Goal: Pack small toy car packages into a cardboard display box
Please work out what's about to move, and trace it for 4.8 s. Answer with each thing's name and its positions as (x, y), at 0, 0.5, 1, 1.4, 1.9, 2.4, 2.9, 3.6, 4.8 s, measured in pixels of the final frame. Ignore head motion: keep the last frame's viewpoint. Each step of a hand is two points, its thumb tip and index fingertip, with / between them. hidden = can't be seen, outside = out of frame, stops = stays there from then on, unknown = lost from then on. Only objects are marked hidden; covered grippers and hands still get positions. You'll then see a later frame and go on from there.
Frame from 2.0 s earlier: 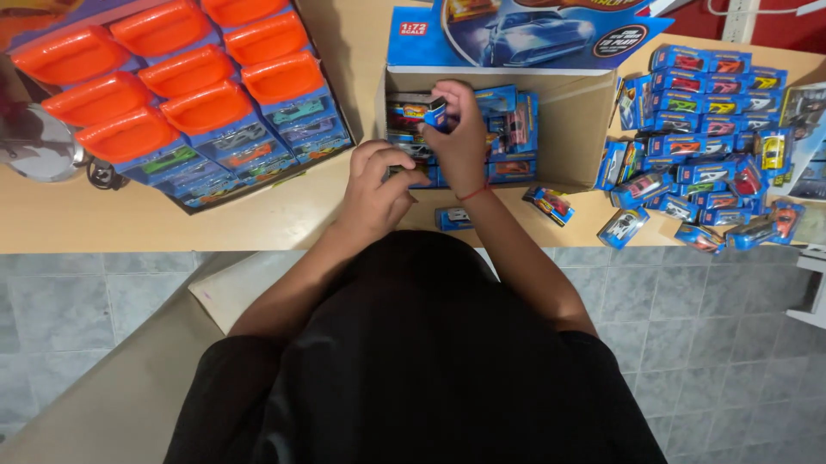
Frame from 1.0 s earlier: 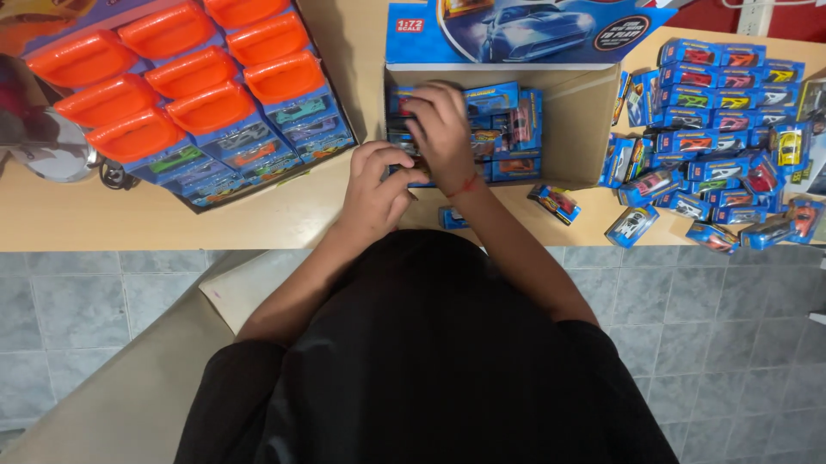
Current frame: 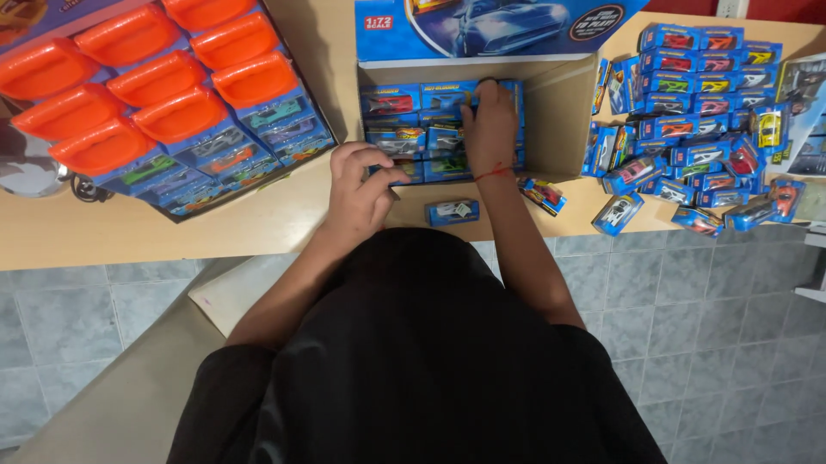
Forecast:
blue package with light pink car: (499, 102) (498, 99) (497, 91) (508, 88) stops
blue package with silver car: (445, 138) (445, 138) (445, 138) (446, 135) (492, 149) (530, 143) (482, 142) hidden (408, 159)
left hand: (383, 176)/(406, 179) (385, 178)/(403, 180) (378, 176)/(403, 178) (388, 179)/(398, 173) (441, 176)/(448, 151) (470, 179)/(461, 144) (461, 214)/(453, 190) (458, 234)/(455, 210) (437, 245)/(446, 224)
right hand: (465, 108)/(479, 98) (502, 122)/(513, 87) (507, 104)/(497, 97) (462, 156)/(460, 121) (472, 159)/(489, 123) (500, 123)/(530, 96) (461, 143)/(458, 124) (422, 158)/(418, 137) (402, 148)/(404, 124)

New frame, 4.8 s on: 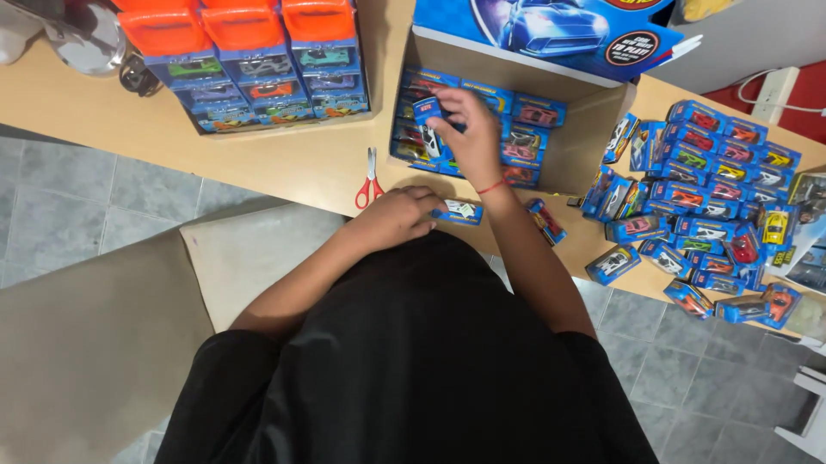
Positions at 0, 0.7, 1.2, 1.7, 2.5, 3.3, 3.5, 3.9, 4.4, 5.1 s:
blue package with silver car: (431, 125) (446, 119) (478, 121) stops
blue package with dark pink car: (638, 228) (638, 228) (638, 228) (638, 228) (638, 228) (638, 228) (638, 228) (638, 228) (610, 238) (597, 255)
blue package with green car: (632, 201) (632, 201) (632, 201) (632, 201) (632, 201) (632, 201) (632, 201) (632, 201) (632, 201) (583, 209)
left hand: (433, 226)/(447, 210) (439, 150)/(445, 136) (419, 149)/(438, 144) (427, 154)/(443, 159) (508, 254)/(517, 247) outside outside outside outside (603, 292)/(607, 271)
right hand: (428, 119)/(437, 97) (439, 128)/(448, 113) (451, 143)/(466, 132) (464, 166)/(463, 161) (571, 255)/(586, 234) (716, 251)/(724, 246) (691, 255)/(705, 250) (683, 253)/(691, 246) (631, 256)/(631, 235) (633, 242)/(656, 185)

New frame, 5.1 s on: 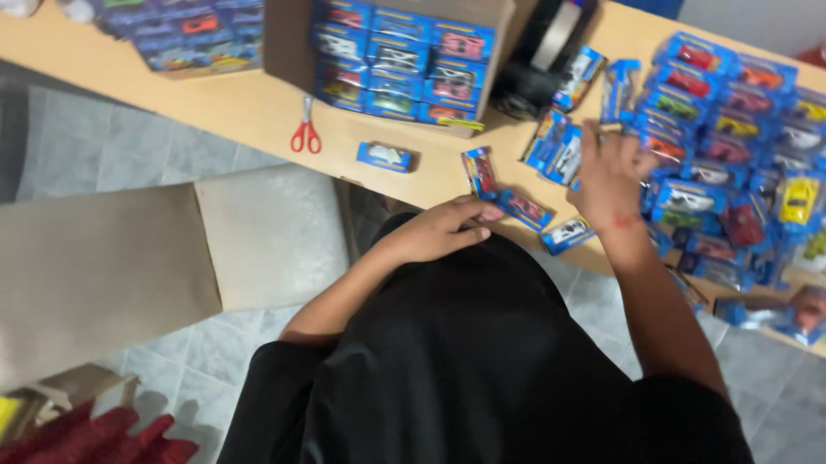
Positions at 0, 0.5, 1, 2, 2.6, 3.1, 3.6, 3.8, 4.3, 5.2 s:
blue stickered package with white car: (386, 156) (386, 156) (387, 157) (388, 118) (383, 113) (416, 100) (455, 87) (437, 72) (426, 65) (422, 88)
blue package with red car: (480, 173) (480, 173) (480, 173) (480, 173) (464, 154) (461, 169) (462, 178) (440, 174) (372, 111) (366, 96)
blue package with green car: (514, 154) (446, 154) hidden hidden (454, 64) stops
left hand: (486, 234)/(501, 213) (416, 155)/(412, 113) (356, 151)/(369, 131) (348, 124)/(357, 80) (359, 115)/(363, 72) (397, 114)/(411, 71) (437, 104)/(444, 72) (416, 75)/(412, 55) (354, 127)/(358, 82) (344, 110)/(347, 74)
right hand: (573, 197)/(589, 123) (444, 184)/(487, 99) (445, 61)/(436, 48) (444, 125)/(475, 47) (415, 175)/(441, 151) (445, 183)/(478, 142) (450, 190)/(463, 157) (430, 180)/(435, 156) (409, 160)/(411, 146) (437, 105)/(452, 85)

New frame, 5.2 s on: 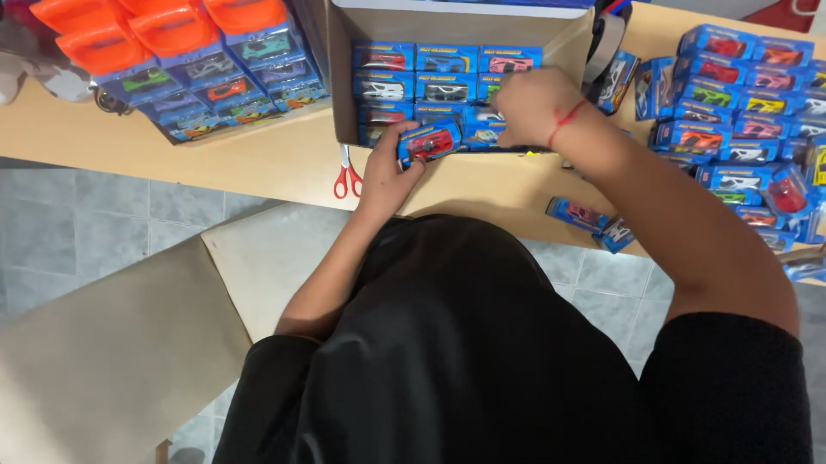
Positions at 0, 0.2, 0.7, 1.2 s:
blue stickered package with white car: (488, 126) (480, 91) (457, 83) (476, 119)
blue package with red car: (430, 142) (421, 123) (416, 107) (407, 111)
left hand: (417, 163)/(416, 127) (421, 142)/(408, 122) (421, 118)/(430, 111) (416, 131)/(413, 121)
right hand: (501, 138)/(511, 115) (493, 104)/(517, 117) (474, 117)/(466, 57) (481, 133)/(469, 97)

